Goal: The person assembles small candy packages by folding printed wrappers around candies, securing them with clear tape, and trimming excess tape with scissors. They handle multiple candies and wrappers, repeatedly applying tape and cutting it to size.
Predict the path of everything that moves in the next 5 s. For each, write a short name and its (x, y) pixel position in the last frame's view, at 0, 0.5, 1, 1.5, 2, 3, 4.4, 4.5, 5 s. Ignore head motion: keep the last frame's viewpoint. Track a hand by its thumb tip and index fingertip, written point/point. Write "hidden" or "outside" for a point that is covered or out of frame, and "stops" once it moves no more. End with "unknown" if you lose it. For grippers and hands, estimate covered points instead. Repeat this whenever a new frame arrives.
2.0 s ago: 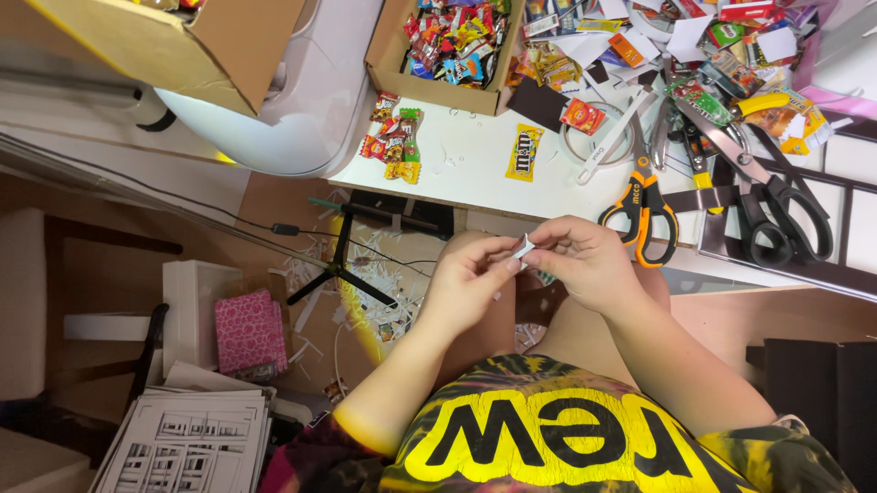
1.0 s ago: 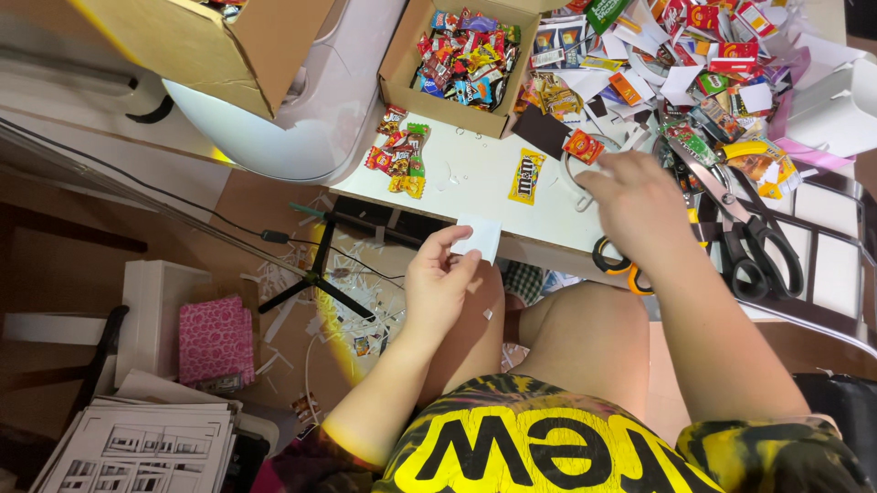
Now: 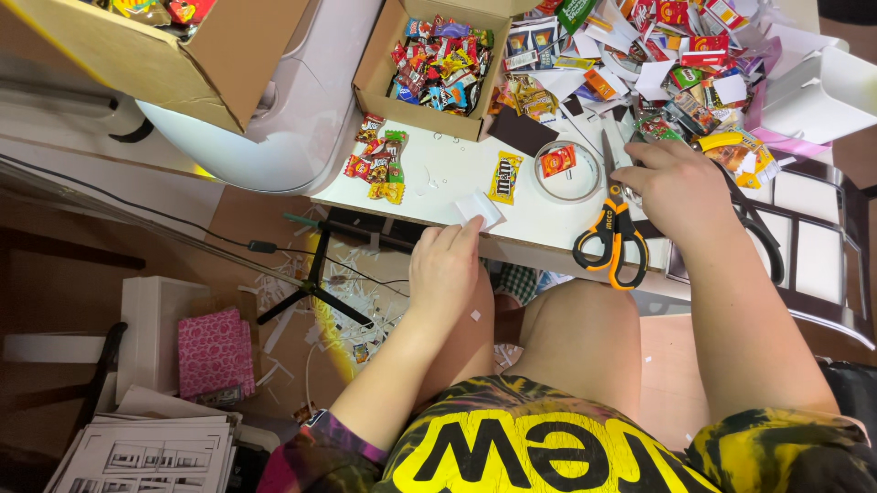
red Doritos paper wrapper with white back: (478, 211) (481, 213) (469, 219) (469, 219) (469, 219) (483, 250) (490, 252) stops
roll of white tape: (567, 171) (561, 155) (553, 246) (556, 222) (537, 221) (559, 220) (566, 225) stops
left hand: (465, 243)/(475, 219) (477, 247)/(478, 221) (515, 278)/(514, 262) (492, 268)/(482, 272) (480, 239)/(471, 243) (484, 264)/(490, 267) (490, 262)/(497, 273) (493, 262)/(500, 275) (507, 268)/(507, 270)
right hand: (651, 186)/(617, 173) (573, 185)/(569, 174) (527, 288)/(538, 279) (521, 257)/(532, 247) (493, 259)/(506, 249) (516, 260)/(530, 251) (524, 266)/(537, 256) stops

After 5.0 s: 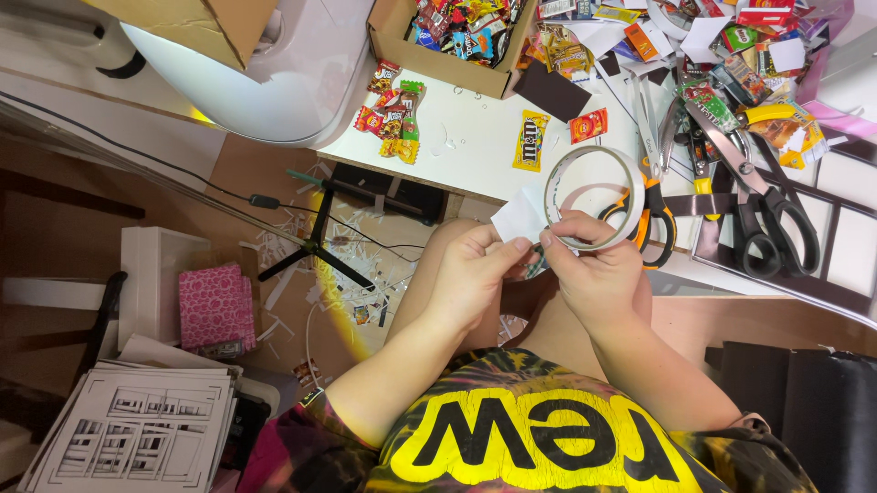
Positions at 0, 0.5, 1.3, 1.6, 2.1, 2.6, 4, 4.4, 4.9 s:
roll of white tape: (595, 199) (608, 215) (617, 217) (606, 222) (604, 221) (600, 216) (584, 135) stops
left hand: (531, 238)/(529, 240) (528, 238)/(525, 236) (532, 247)/(525, 246) (539, 240)/(519, 210) (547, 239)/(538, 228) (547, 234)/(541, 220) (533, 242)/(515, 206) (490, 234)/(488, 200) (523, 231)/(511, 209)
right hand: (543, 234)/(557, 231) (540, 232)/(556, 230) (550, 237)/(566, 225) (557, 236)/(564, 222) (552, 244)/(558, 230) (561, 243)/(563, 228) (530, 244)/(533, 239) (554, 224)/(552, 226) (556, 233)/(550, 223)

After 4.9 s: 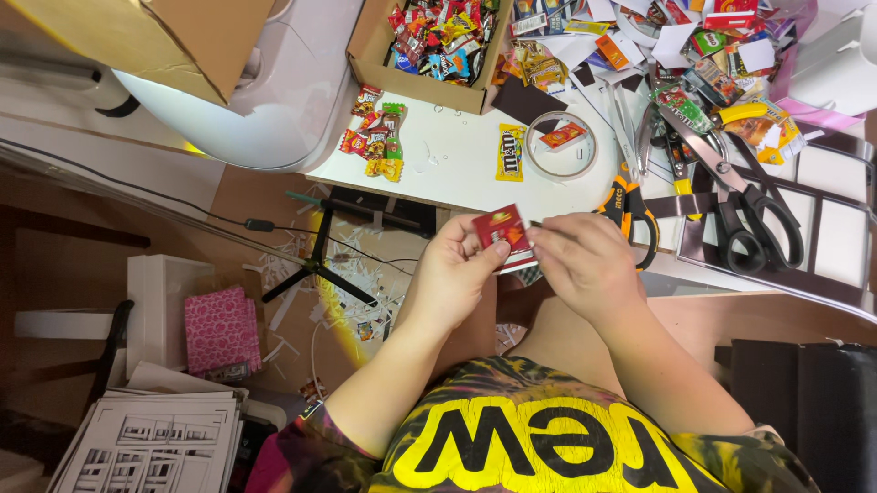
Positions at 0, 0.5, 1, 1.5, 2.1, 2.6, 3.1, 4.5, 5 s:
red Doritos paper wrapper with white back: (503, 238) (525, 229) (520, 226) (492, 209) (480, 209) (481, 212) (483, 211) (469, 219) (466, 219)
orange and black scissors: (628, 190) (624, 195) (626, 197) (591, 240) (528, 280) (528, 281) (530, 284) (536, 297) (535, 302)
left hand: (506, 242)/(494, 221) (523, 243)/(529, 226) (515, 247)/(517, 218) (496, 226)/(487, 196) (485, 227)/(475, 194) (486, 230)/(476, 198) (486, 230)/(478, 198) (465, 229)/(478, 213) (459, 228)/(472, 218)
right hand: (536, 243)/(529, 233) (610, 221)/(629, 196) (614, 224)/(634, 176) (560, 296)/(568, 210) (524, 344)/(507, 257) (522, 345)/(507, 257) (522, 337)/(512, 257) (625, 332)/(500, 289) (628, 336)/(499, 292)

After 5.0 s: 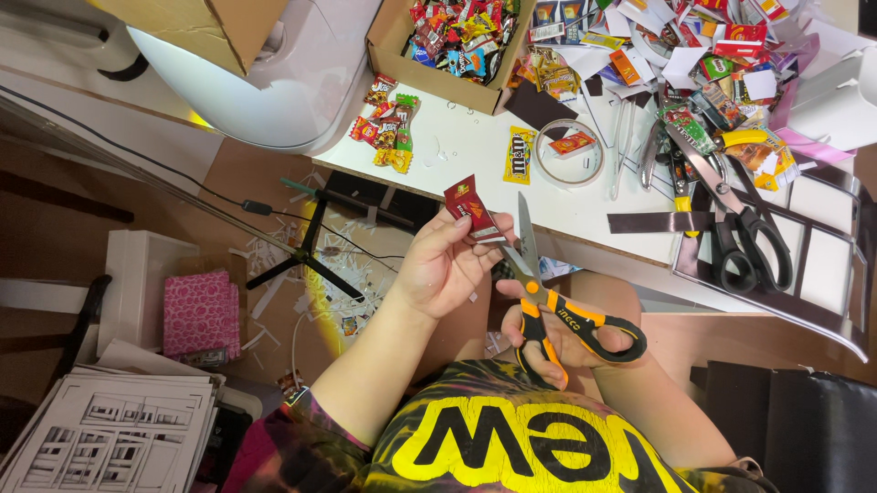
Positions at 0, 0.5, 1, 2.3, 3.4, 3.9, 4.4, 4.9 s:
red Doritos paper wrapper with white back: (474, 211) (454, 198) (499, 228) (485, 219) (497, 230) (503, 224) (506, 231) (507, 232)
orange and black scissors: (541, 296) (587, 238) (618, 178) (613, 186) stops
left hand: (467, 219)/(480, 210) (452, 210)/(457, 200) (498, 239)/(496, 223) (479, 229)/(484, 210) (491, 236)/(500, 230) (486, 241)/(494, 224) (483, 257)/(488, 213) (482, 261)/(484, 216)
right hand: (627, 337)/(499, 287) (563, 296)/(587, 206) (630, 224)/(614, 173) (555, 153)/(559, 141) (522, 235)/(521, 230) (514, 251)/(518, 249) (515, 256)/(518, 257) (513, 258)/(516, 257)

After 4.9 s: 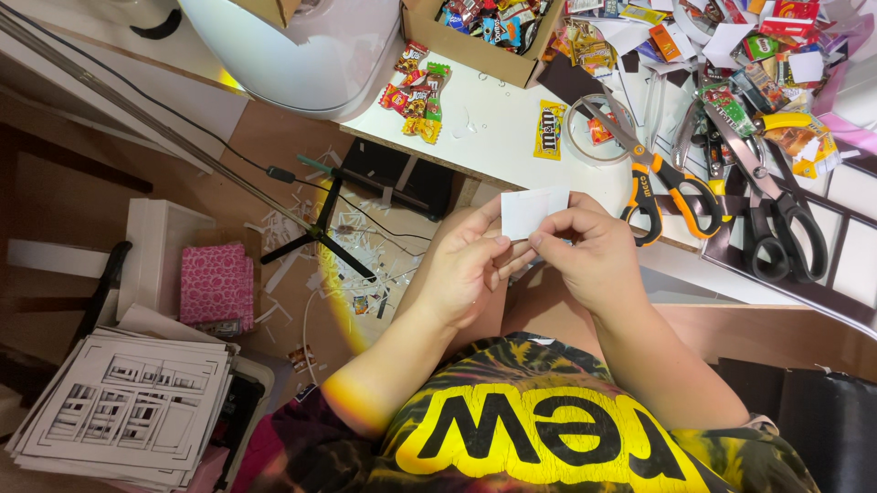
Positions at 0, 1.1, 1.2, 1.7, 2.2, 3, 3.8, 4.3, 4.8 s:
red Doritos paper wrapper with white back: (534, 212) (532, 208) (530, 206) (523, 215) (524, 223) (504, 216) (487, 215) (488, 221) (505, 192)
roll of white tape: (600, 130) (600, 130) (600, 130) (600, 130) (600, 130) (600, 130) (598, 127) (637, 87) (557, 182)
orange and black scissors: (648, 164) (648, 164) (648, 164) (648, 164) (648, 164) (652, 161) (674, 157) stops
left hand: (507, 240)/(510, 195) (512, 232)/(513, 191) (509, 232)/(510, 191) (516, 232)/(492, 182) (510, 239)/(503, 192) (493, 225)/(474, 182) (493, 230)/(502, 222) (499, 236)/(505, 231) (483, 208)/(487, 201)
right hand: (540, 238)/(543, 237) (547, 226)/(557, 226) (547, 224)/(570, 217) (541, 233)/(561, 203) (543, 236)/(550, 217) (603, 162)/(630, 127) (626, 141)/(624, 127) (637, 96)/(634, 89) (540, 234)/(542, 219)

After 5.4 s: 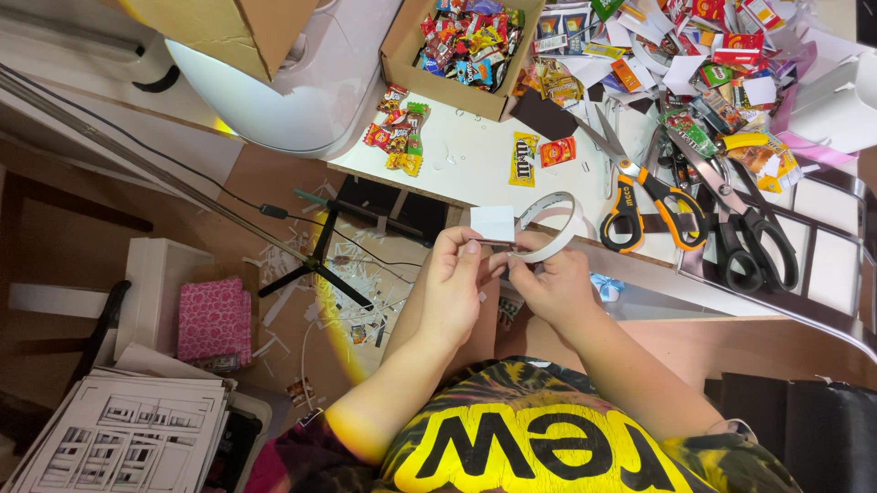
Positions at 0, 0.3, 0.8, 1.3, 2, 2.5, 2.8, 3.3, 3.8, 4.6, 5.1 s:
red Doritos paper wrapper with white back: (492, 225) (493, 224) (502, 272) (506, 258) (500, 223) (507, 237) (502, 237) (495, 232) (495, 237) (499, 244) (489, 239)
roll of white tape: (545, 227) (543, 224) (591, 198) (601, 197) (578, 229) (561, 226) (557, 225) (556, 226) (582, 223) (573, 219) (567, 216)
left hand: (470, 244)/(476, 237) (466, 244)/(472, 239) (497, 262)/(493, 233) (498, 262)/(486, 237) (495, 249)/(501, 250) (506, 258)/(514, 250) (510, 258)/(518, 251) (518, 266)/(518, 256) (505, 267)/(502, 273) (510, 273)/(503, 276) (510, 261)/(469, 204)
right hand: (502, 253)/(501, 241) (516, 253)/(514, 241) (543, 238)/(557, 219) (526, 237)/(557, 207) (521, 262)/(542, 246) (512, 264)/(530, 254) (519, 264)/(536, 257) (520, 264)/(538, 258) (542, 253)/(552, 241) (537, 252)/(544, 245) (532, 256)/(542, 244)

